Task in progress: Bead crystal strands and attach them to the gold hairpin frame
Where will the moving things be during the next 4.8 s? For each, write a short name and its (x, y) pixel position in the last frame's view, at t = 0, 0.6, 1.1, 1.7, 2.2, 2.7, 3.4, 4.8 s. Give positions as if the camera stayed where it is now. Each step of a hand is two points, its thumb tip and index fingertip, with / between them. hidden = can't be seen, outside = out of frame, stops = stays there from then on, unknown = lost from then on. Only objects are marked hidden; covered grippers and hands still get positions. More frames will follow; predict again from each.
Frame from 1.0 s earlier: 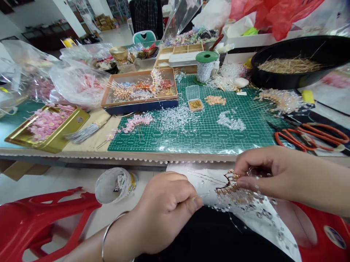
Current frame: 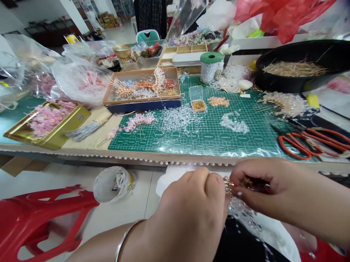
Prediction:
gold hairpin with crystal beads and peach flowers: (241, 198) (244, 194) (250, 186) (239, 116) (232, 120) (231, 119) (244, 116) (225, 155)
left hand: (210, 190)/(214, 196) (229, 196)/(220, 205) (234, 188)/(233, 195) (219, 135)/(226, 136) (208, 138)/(218, 140) (206, 133)/(216, 130) (215, 127)/(229, 122) (235, 161)/(229, 176)
right hand: (235, 188)/(240, 196) (235, 184)/(235, 188) (241, 174)/(232, 166) (226, 179)/(220, 161) (227, 146)/(221, 155) (231, 162)/(227, 175) (231, 121)/(247, 138) (248, 160)/(239, 174)

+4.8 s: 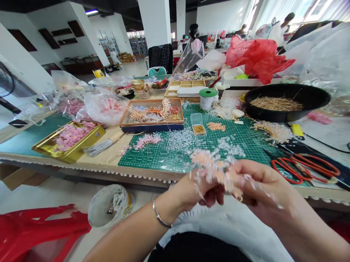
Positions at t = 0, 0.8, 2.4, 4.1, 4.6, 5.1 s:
gold hairpin with crystal beads and peach flowers: (218, 173) (215, 188) (214, 191) (207, 166) (214, 169) (216, 171)
left hand: (226, 179)/(223, 192) (217, 197)/(229, 215) (211, 207)/(250, 231) (197, 167)/(193, 171) (211, 177)/(203, 179) (210, 175)/(205, 178)
right hand: (229, 176)/(228, 189) (226, 182)/(230, 201) (229, 191)/(234, 203) unknown

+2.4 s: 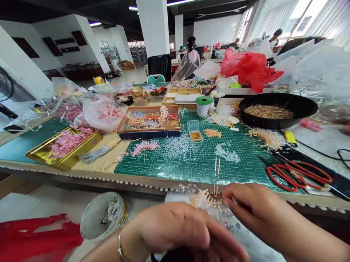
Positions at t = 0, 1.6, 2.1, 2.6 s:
gold hairpin with crystal beads and peach flowers: (209, 199) (201, 174) (208, 177) (209, 180)
left hand: (202, 218)/(240, 242) (192, 175)/(188, 179) (205, 185)/(198, 187) (204, 183)/(199, 187)

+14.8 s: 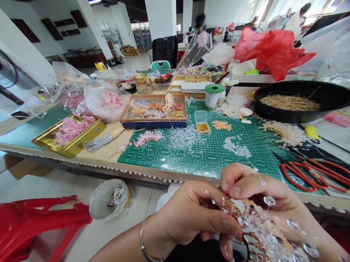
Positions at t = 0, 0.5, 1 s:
gold hairpin with crystal beads and peach flowers: (258, 229) (260, 223) (247, 214)
left hand: (257, 233)/(234, 229) (255, 227)/(231, 217) (248, 208)/(230, 198)
right hand: (250, 218)/(238, 198) (255, 214)/(248, 215) (242, 197)/(236, 200)

